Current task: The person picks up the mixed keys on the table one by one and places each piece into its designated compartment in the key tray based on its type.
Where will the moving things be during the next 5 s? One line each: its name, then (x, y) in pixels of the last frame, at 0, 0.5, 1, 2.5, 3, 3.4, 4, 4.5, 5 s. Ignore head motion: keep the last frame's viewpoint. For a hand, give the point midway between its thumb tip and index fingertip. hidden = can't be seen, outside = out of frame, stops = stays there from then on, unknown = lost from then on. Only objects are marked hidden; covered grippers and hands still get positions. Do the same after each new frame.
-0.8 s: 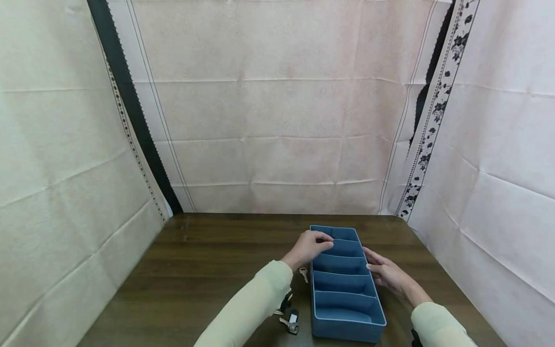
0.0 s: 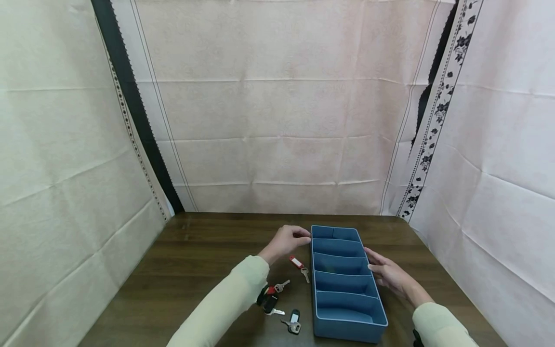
key with red tag: (275, 288) (275, 288) (275, 288) (275, 290) (275, 290) (274, 286) (279, 272) (291, 262) (307, 257)
left hand: (309, 238) (293, 244) (280, 257) (275, 288) (274, 288) (274, 283) (279, 263) (291, 253) (307, 247)

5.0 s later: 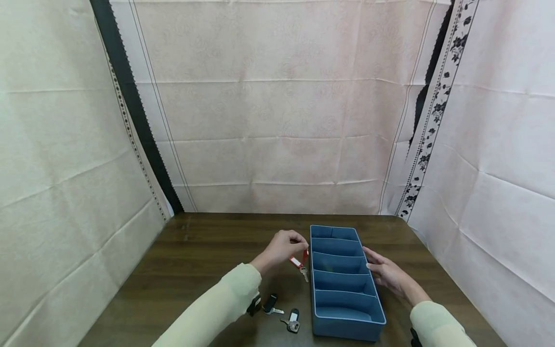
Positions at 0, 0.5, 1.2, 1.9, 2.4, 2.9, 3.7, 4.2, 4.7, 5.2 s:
key with red tag: (305, 255) (325, 259) (340, 277) hidden hidden hidden hidden hidden hidden hidden
key with red tag and white label: (299, 267) (299, 267) (299, 267) (299, 267) (302, 269) (302, 269) (298, 267) (291, 256) (308, 257) (330, 272)
left hand: (306, 246) (325, 250) (342, 268) (314, 246) (300, 257) (300, 265) (294, 262) (291, 248) (308, 245) (332, 259)

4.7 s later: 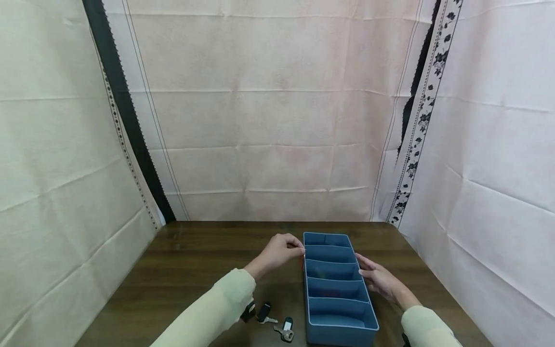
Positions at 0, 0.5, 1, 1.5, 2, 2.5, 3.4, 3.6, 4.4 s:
key with red tag and white label: (304, 260) (325, 274) (336, 288) hidden hidden hidden hidden hidden hidden
left hand: (302, 251) (326, 263) (337, 275) (326, 266) (306, 262) (282, 264) (258, 298) (257, 309) (256, 315)

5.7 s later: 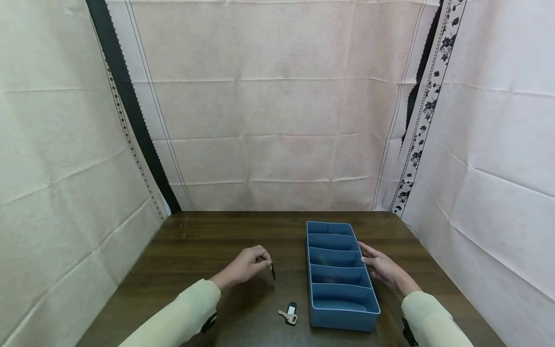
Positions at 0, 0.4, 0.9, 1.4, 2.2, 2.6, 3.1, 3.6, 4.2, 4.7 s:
key with black tag: (272, 271) (281, 265) (304, 264) (332, 279) (355, 308) stops
key with black tag and white label: (290, 314) (290, 314) (290, 314) (290, 314) (290, 314) (290, 314) (290, 314) (293, 313) (294, 312) (289, 299)
left hand: (268, 263) (278, 258) (303, 257) (331, 272) (317, 272) (297, 285) (291, 312) (288, 319) (290, 318) (286, 296)

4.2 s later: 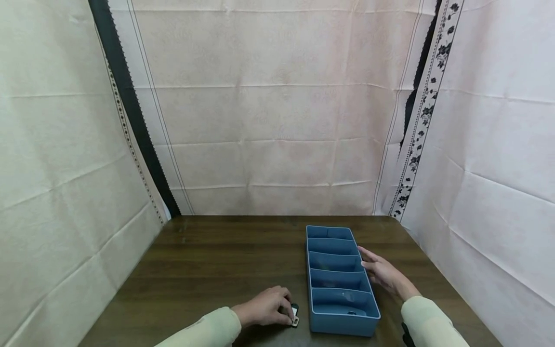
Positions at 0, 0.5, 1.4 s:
key with black tag and white label: (294, 316) (289, 303) (304, 286)
left hand: (290, 322) (286, 300) (311, 276)

